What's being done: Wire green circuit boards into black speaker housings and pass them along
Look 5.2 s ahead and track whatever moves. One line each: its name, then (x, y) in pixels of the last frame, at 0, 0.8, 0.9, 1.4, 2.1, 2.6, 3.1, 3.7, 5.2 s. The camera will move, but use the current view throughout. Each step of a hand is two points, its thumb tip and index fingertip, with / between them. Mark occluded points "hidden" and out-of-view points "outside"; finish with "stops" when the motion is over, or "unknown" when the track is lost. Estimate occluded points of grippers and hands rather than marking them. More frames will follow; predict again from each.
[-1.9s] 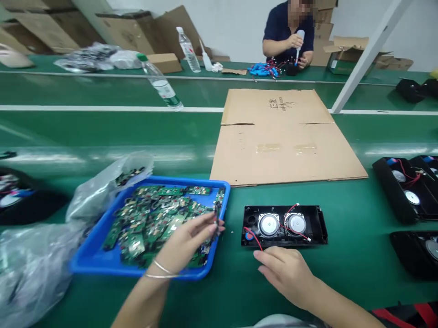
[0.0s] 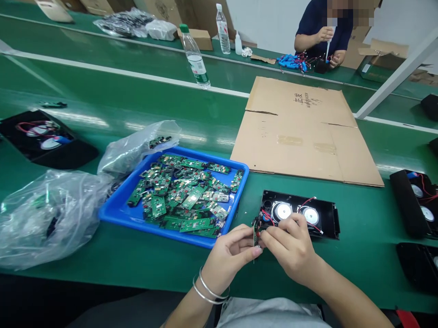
green circuit board: (257, 236) (268, 241) (276, 240) (292, 219) (294, 215) (295, 219) (291, 217) (297, 212) (294, 213)
left hand: (266, 250)/(264, 235) (272, 252)/(266, 235) (279, 249)/(272, 233) (293, 227)/(287, 212) (294, 226)/(290, 218) (294, 227)/(292, 215) (290, 224)/(282, 211) (294, 215)/(285, 208) (290, 218)/(286, 206)
right hand: (267, 238)/(261, 241) (316, 228)/(322, 236) (318, 224)/(319, 231) (297, 216)/(297, 216) (297, 222)/(293, 228) (295, 220)/(292, 226) (314, 197)/(309, 195) (302, 218)/(301, 219) (298, 229)/(303, 206)

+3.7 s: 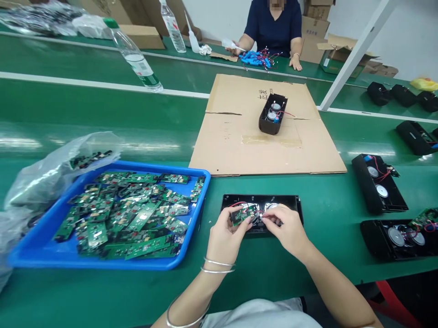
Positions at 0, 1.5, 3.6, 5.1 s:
green circuit board: (244, 215) (243, 216) (304, 231) (304, 163)
black speaker housing: (262, 214) (260, 214) (319, 232) (317, 182)
black speaker housing: (273, 114) (273, 114) hidden (244, 257)
right hand: (262, 217)/(261, 219) (259, 230)/(261, 205) (317, 250)/(336, 237) (264, 251)/(254, 240)

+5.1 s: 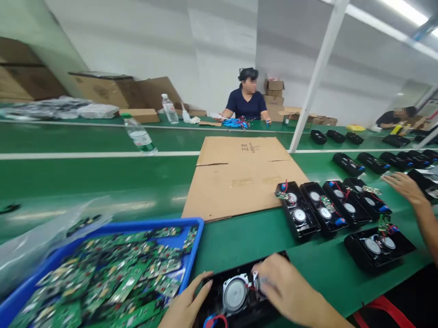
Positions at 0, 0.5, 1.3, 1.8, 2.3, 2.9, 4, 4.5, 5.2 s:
black speaker housing: (243, 293) (255, 281) (255, 281) (255, 281) (255, 281) (255, 281) (250, 262) (246, 261) (246, 261)
green circuit board: hidden hidden (121, 288) (217, 299) (214, 310) (220, 307) (215, 298) (215, 287) (225, 277)
left hand: (211, 281)/(215, 275) (163, 313)/(172, 300) (124, 293)/(133, 276) (218, 305)/(225, 285) (218, 307)/(224, 299) (226, 316)/(223, 298) (221, 299)/(211, 290) (223, 288)/(214, 279) (228, 280)/(223, 268)
right hand: (261, 278)/(251, 269) (221, 323)/outside (226, 289)/(226, 295) (234, 291)/(233, 298) (229, 301)/(220, 310) (228, 304)/(222, 303) (261, 269)/(253, 268) (249, 273)/(244, 281) (242, 272)/(237, 279)

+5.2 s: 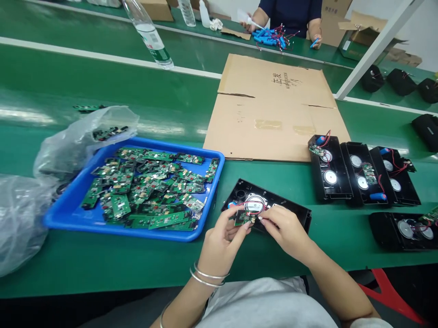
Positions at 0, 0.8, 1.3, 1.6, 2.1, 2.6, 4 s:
green circuit board: (245, 219) (252, 222) (251, 222) (245, 219) (253, 215) (256, 214) (257, 216)
left hand: (249, 223)/(244, 209) (252, 227)/(261, 214) (254, 228)/(258, 217) (249, 223)/(244, 211) (257, 220)/(251, 210) (260, 221)/(255, 207) (259, 222)/(259, 208)
right hand: (262, 219)/(256, 222) (257, 219)/(260, 220) (259, 220)/(260, 215) (271, 211)/(263, 206) (271, 219)/(264, 224) (271, 216)/(266, 223) (284, 221)/(281, 202)

